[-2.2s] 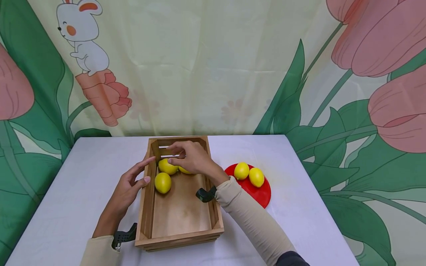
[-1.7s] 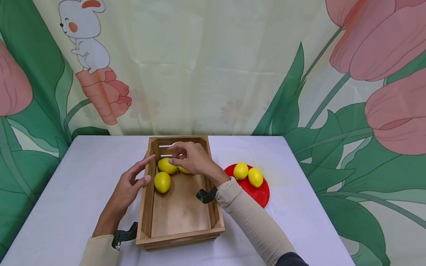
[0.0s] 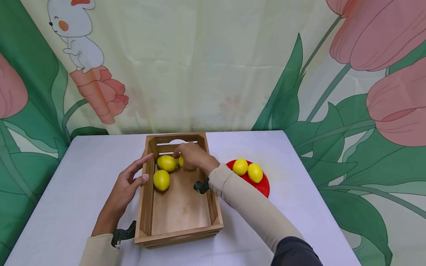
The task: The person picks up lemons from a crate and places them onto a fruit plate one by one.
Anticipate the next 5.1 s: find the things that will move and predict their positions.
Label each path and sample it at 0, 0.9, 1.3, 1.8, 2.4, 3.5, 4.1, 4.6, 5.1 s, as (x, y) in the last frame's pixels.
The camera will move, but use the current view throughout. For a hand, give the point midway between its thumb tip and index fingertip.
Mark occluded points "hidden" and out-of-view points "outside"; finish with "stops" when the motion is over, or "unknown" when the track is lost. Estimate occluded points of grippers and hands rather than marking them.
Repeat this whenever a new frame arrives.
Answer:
yellow lemon: (184, 163) (187, 173) (187, 186) (178, 191) (167, 184) (175, 179) (193, 172) (208, 168) (216, 170)
right hand: (181, 162) (184, 175) (183, 189) (174, 194) (164, 186) (173, 179) (192, 171) (209, 167) (217, 168)

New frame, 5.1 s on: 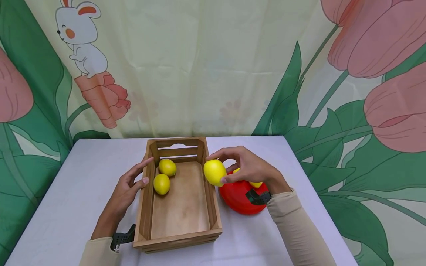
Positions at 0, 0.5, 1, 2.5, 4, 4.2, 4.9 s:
yellow lemon: (215, 173) (220, 175) (232, 171) (249, 178) (241, 184) (240, 184) (236, 188)
right hand: (216, 171) (223, 172) (234, 170) (248, 178) (239, 188) (239, 188) (240, 179)

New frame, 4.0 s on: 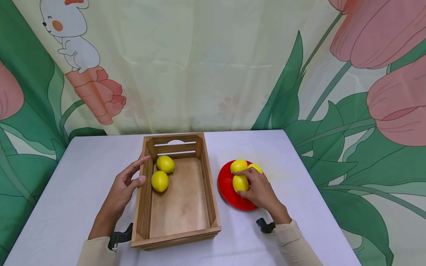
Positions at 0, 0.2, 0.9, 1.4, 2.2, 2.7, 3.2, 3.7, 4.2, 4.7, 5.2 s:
right hand: (239, 185) (239, 185) (239, 176) (233, 161) (214, 152) (204, 148) (192, 155) (184, 156) (179, 149) (159, 144) (148, 140)

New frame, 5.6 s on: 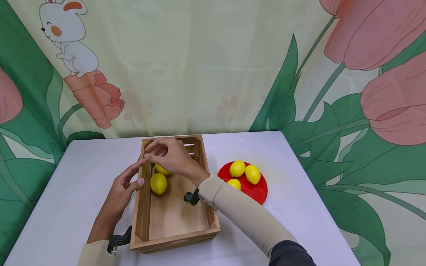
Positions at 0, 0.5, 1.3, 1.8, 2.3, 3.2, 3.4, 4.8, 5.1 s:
yellow lemon: (158, 184) (158, 184) (158, 184) (159, 186) (165, 185) (167, 183) (166, 184) (163, 202) (164, 206)
right hand: (147, 155) (153, 173) (154, 187) (155, 187) (162, 192) (166, 183) (167, 184) (163, 202) (166, 207)

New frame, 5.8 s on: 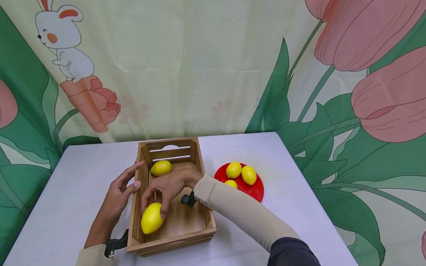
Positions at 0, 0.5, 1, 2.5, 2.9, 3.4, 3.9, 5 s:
yellow lemon: (152, 219) (149, 220) (144, 216) (182, 194) (194, 188) (203, 183) (210, 180) (222, 180)
right hand: (152, 217) (149, 217) (146, 212) (184, 191) (197, 185) (206, 181) (213, 179) (224, 179)

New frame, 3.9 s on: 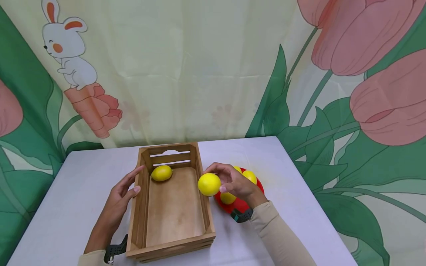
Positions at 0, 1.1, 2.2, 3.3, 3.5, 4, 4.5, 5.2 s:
yellow lemon: (209, 184) (221, 184) (229, 182) (245, 189) (246, 190) (246, 195) stops
right hand: (212, 183) (224, 183) (233, 182) (249, 190) (250, 192) (249, 196) (251, 195) (236, 177)

